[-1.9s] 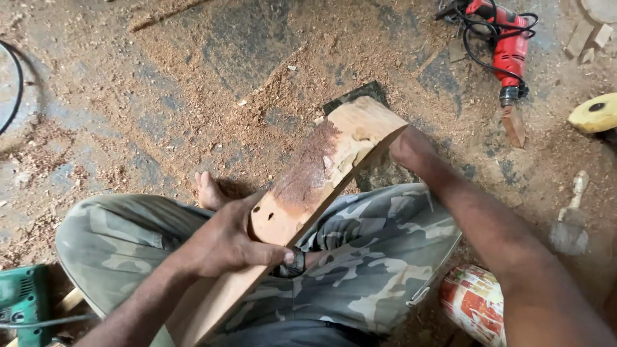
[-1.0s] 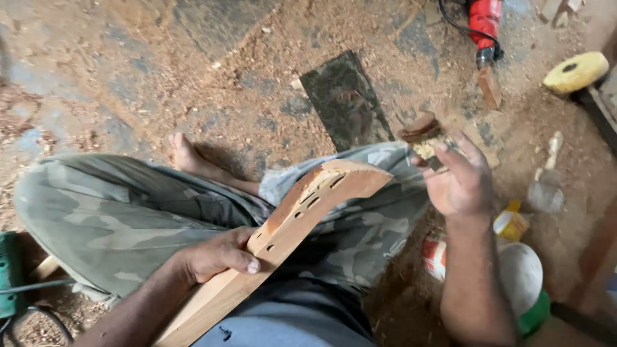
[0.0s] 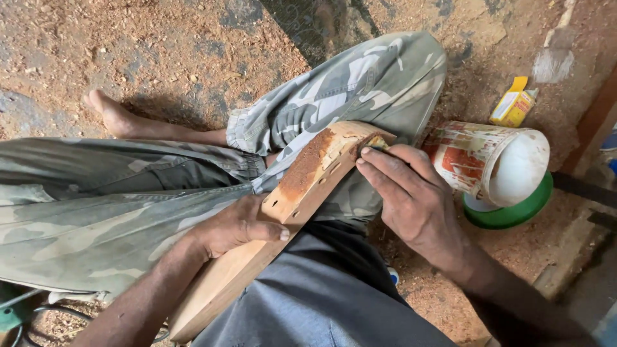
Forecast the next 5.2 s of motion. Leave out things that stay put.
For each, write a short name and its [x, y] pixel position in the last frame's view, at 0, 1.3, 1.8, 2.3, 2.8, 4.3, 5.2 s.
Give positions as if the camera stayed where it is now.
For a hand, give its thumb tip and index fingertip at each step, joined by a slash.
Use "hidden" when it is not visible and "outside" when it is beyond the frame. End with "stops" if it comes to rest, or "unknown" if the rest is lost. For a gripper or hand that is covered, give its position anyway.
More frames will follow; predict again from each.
small yellow putty scraper: [376, 145] [365, 147] [363, 147] [402, 154] [351, 178] [376, 180] [357, 187]
left hand: [281, 238]/[290, 216] [283, 238]/[292, 219] [280, 239]/[291, 215] [289, 245]/[292, 218] [290, 247]/[289, 208] [279, 257]/[273, 189] [281, 258]/[273, 187]
right hand: [381, 176]/[363, 159] [368, 178]/[353, 165] [366, 179]/[350, 165] [410, 171]/[410, 149] [360, 200]/[354, 179] [390, 198]/[378, 178] [377, 211]/[360, 190]

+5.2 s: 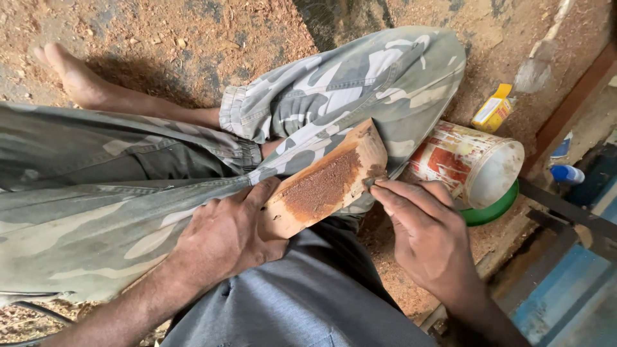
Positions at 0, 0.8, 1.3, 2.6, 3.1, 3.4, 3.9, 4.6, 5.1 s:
curved wooden piece: [276, 218] [276, 217] [277, 217] [262, 229] [261, 230] [258, 226] [251, 222] [251, 230] [255, 235]
small yellow putty scraper: [376, 181] [378, 171] [382, 175] [371, 185] [398, 187] [389, 188] [362, 168] [370, 175] [366, 184]
left hand: [281, 253]/[273, 175] [282, 250]/[274, 175] [284, 252]/[275, 170] [259, 266]/[264, 184] [258, 267]/[258, 193] [261, 264]/[262, 194] [252, 263]/[254, 195] [249, 270]/[256, 193] [251, 274]/[261, 202]
right hand: [395, 208]/[380, 185] [385, 199]/[378, 177] [398, 194]/[395, 174] [393, 194]/[377, 201] [419, 198]/[411, 193] [407, 201]/[406, 199] [380, 173]/[367, 179] [399, 172]/[373, 193] [402, 185]/[378, 201]

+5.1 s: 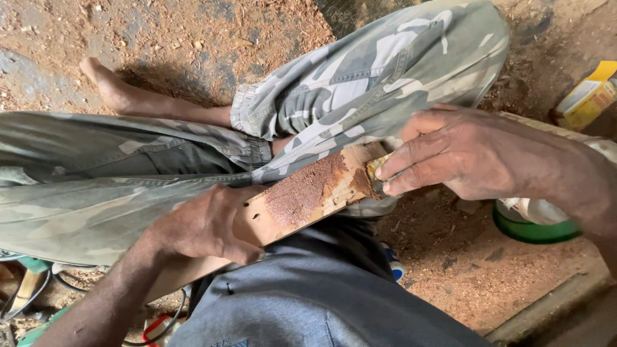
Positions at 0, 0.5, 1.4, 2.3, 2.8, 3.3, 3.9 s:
curved wooden piece: [262, 220] [260, 215] [267, 200] [265, 197] [262, 195] [266, 191] [265, 184]
small yellow putty scraper: [380, 172] [456, 188] [369, 150] [379, 134] [374, 145] [378, 129] [402, 160]
left hand: [251, 259]/[273, 186] [247, 254]/[267, 196] [268, 233]/[269, 175] [261, 229]/[266, 171] [258, 229]/[269, 174] [261, 226]/[265, 170] [268, 232]/[261, 172]
right hand: [428, 174]/[391, 193] [457, 199]/[451, 180] [375, 175]/[373, 152] [374, 166]/[360, 147] [380, 173]/[367, 157] [372, 162]/[360, 147] [416, 172]/[413, 140]

